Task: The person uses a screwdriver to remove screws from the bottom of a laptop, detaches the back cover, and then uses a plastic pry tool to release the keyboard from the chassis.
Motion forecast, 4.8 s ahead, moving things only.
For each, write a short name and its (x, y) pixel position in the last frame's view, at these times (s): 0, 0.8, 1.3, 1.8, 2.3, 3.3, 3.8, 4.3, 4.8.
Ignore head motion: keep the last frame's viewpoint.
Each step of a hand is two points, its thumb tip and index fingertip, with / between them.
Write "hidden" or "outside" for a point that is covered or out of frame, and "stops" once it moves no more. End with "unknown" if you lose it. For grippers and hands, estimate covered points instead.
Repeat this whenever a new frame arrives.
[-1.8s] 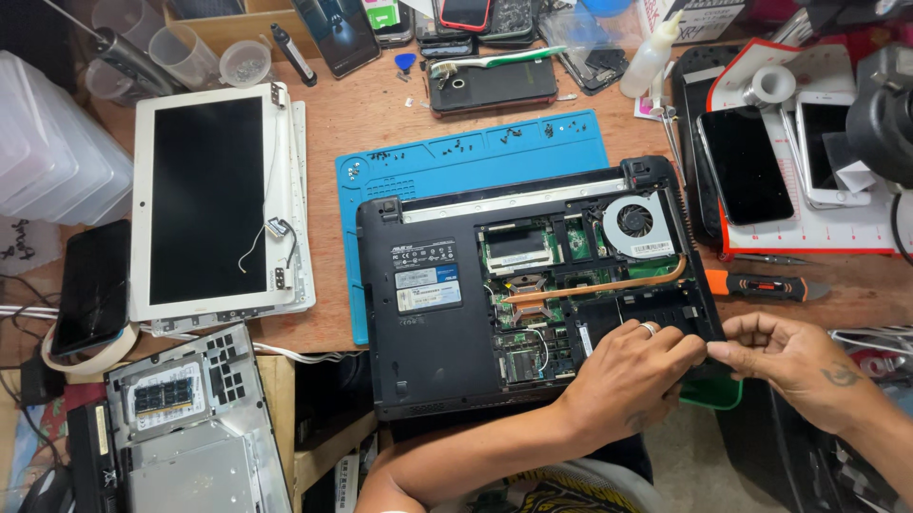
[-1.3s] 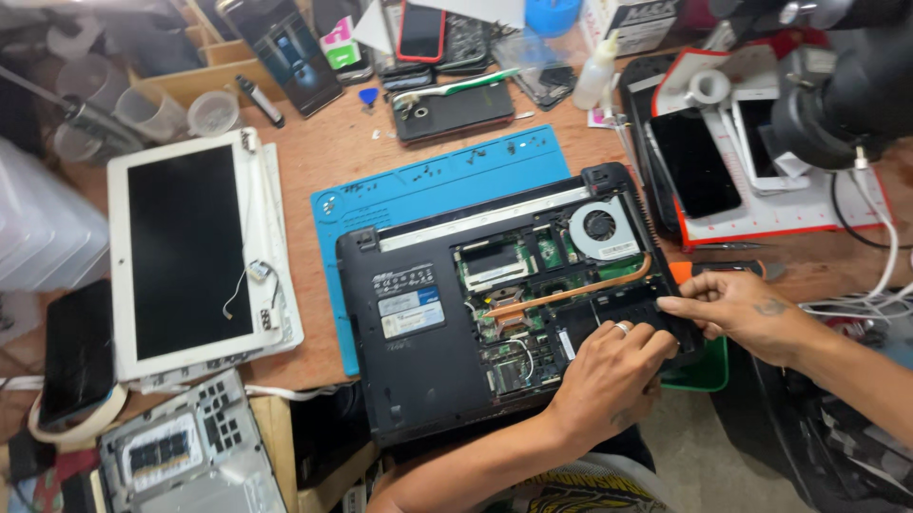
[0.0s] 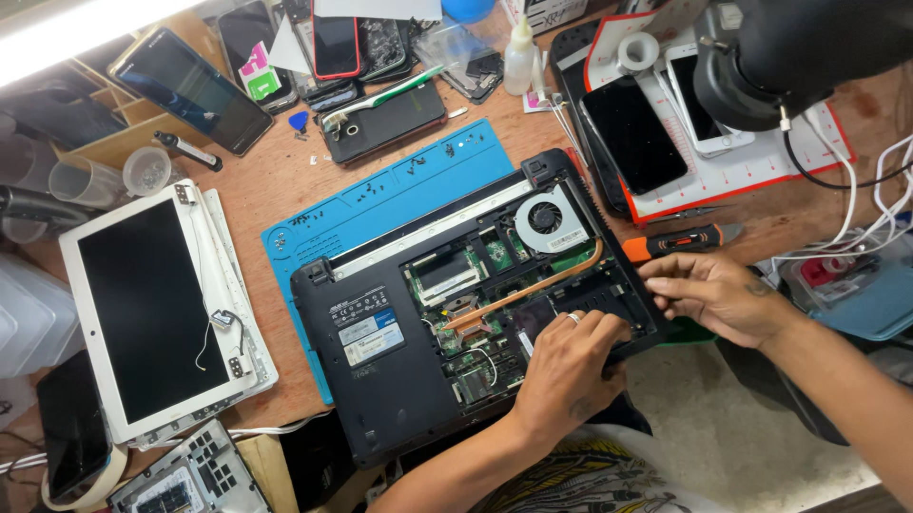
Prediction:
left hand: (620, 370)/(621, 335) (627, 350)/(635, 321) (620, 350)/(634, 310) (618, 353)/(627, 314) (619, 351)/(623, 322) (617, 362)/(625, 325) (615, 361)/(626, 326) (622, 349)/(627, 323) (494, 365)/(484, 363)
right hand: (660, 280)/(642, 279) (649, 278)/(653, 277) (644, 254)/(658, 263) (653, 246)/(666, 254) (655, 253)/(653, 252) (629, 262)/(630, 257) (635, 269)/(637, 256) (656, 281)/(650, 260) (647, 303)/(657, 272)

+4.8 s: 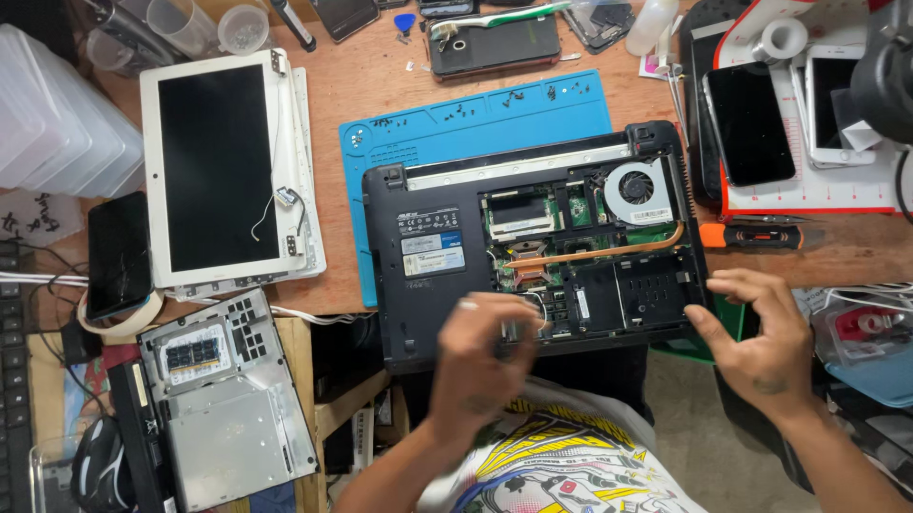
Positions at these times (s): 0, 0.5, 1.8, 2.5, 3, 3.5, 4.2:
black and white ASUS laptop: (534, 249) (538, 256) (538, 276) (540, 276) (515, 228) (511, 205) (466, 276)
left hand: (536, 326)/(529, 320) (383, 345)/(379, 342) (390, 369)/(395, 345) (413, 367)/(401, 357) (413, 362)/(397, 346) (459, 363)/(477, 354) (389, 433)/(404, 429)
right hand: (690, 315)/(713, 288) (609, 363)/(620, 337) (613, 370)/(617, 343) (636, 361)/(642, 328) (665, 217)/(671, 185) (603, 210)/(571, 164) (582, 166)/(625, 83)

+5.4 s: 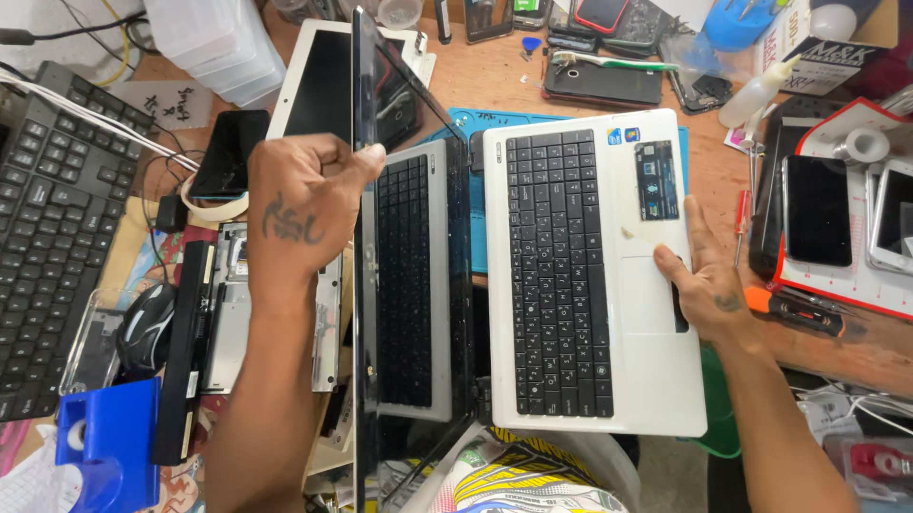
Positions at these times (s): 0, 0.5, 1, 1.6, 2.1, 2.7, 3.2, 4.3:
black and white ASUS laptop: (578, 278) (583, 282) (564, 290) (564, 280) (560, 296) (573, 289) stops
left hand: (375, 150)/(357, 194) (414, 109)/(394, 147) (426, 96)/(407, 129) (424, 78)/(409, 101) (390, 116)/(387, 94) (554, 419)/(557, 359) (570, 282)/(557, 250) (539, 286)/(520, 264)
right hand: (657, 250)/(686, 200) (655, 262)/(685, 216) (633, 279)/(669, 230) (632, 275)/(669, 220) (642, 247)/(665, 222) (610, 250)/(618, 209) (609, 241)/(617, 205) (739, 266)/(748, 252)

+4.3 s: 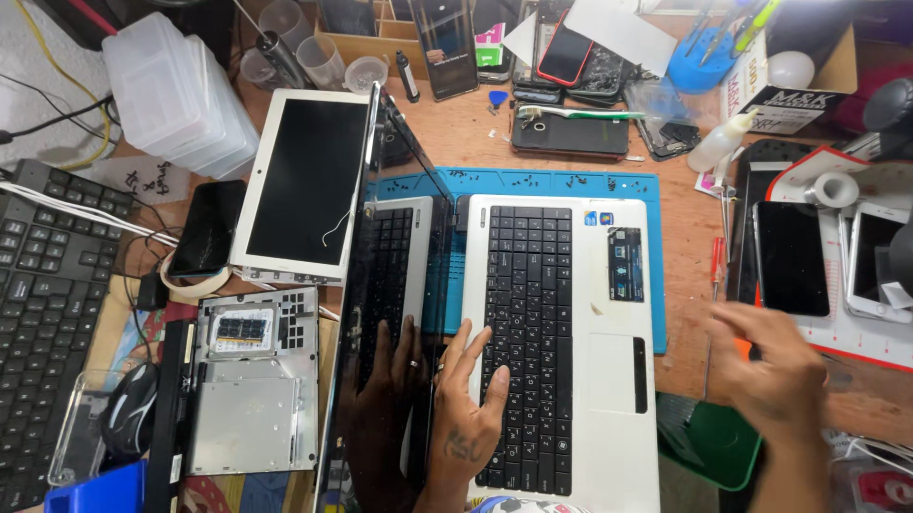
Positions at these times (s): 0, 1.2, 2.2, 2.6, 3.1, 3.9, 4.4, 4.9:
orange and black utility knife: (750, 351) (755, 349) (534, 193) (503, 181) (499, 182) (442, 170) (442, 167) (467, 141)
right hand: (711, 331)/(719, 316) (786, 360)/(784, 350) (514, 213)/(514, 192) (488, 202)/(491, 186) (482, 206)/(488, 191) (451, 202)/(468, 179) (448, 192)/(466, 178) (474, 182)/(490, 167)

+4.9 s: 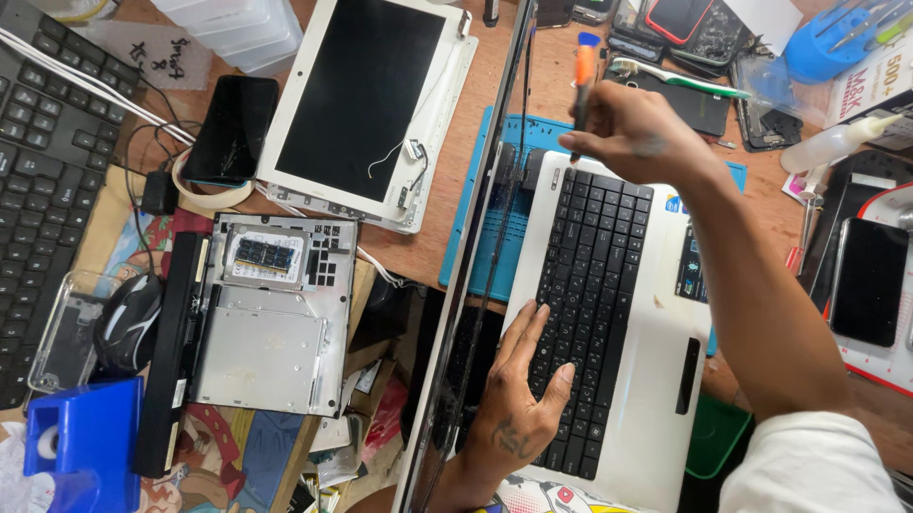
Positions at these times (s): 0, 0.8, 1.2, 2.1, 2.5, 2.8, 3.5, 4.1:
orange and black utility knife: (582, 97) (595, 201) (575, 210) (611, 246) (569, 215) (552, 198) (535, 170) (557, 160)
right hand: (566, 146)/(584, 131) (563, 235)/(581, 197) (550, 242)/(560, 208) (579, 262)/(593, 237) (548, 245)/(564, 221) (545, 230)/(547, 204) (534, 213)/(541, 174) (544, 203)/(547, 171)

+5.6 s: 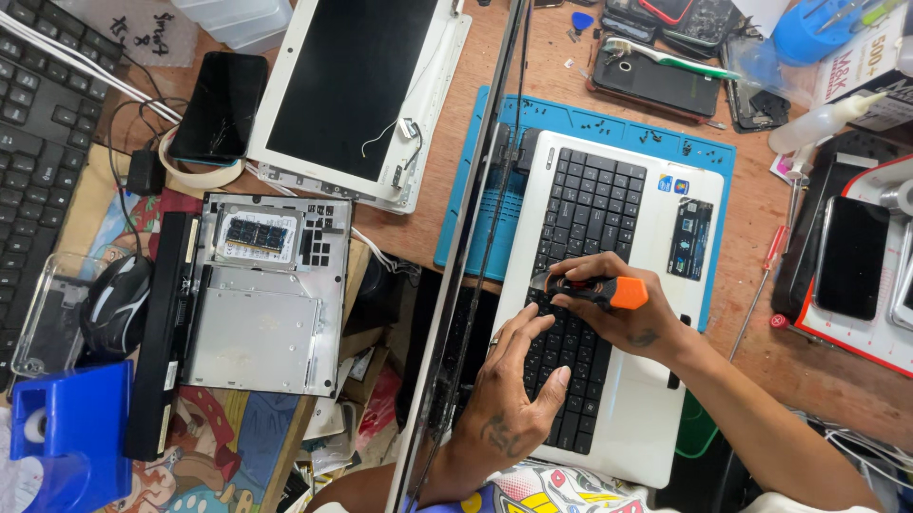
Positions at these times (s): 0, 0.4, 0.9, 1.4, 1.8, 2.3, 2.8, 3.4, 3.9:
orange and black utility knife: (592, 289) (552, 249) (579, 245) (600, 285) (598, 281) (542, 248) (594, 252) (570, 277) (602, 289)
right hand: (560, 304)/(571, 277) (535, 284)/(544, 259) (550, 280)/(556, 247) (566, 297)/(582, 270) (563, 296)/(577, 267) (534, 273)/(540, 248) (557, 278)/(561, 249) (547, 296)/(552, 271) (567, 302)/(580, 281)

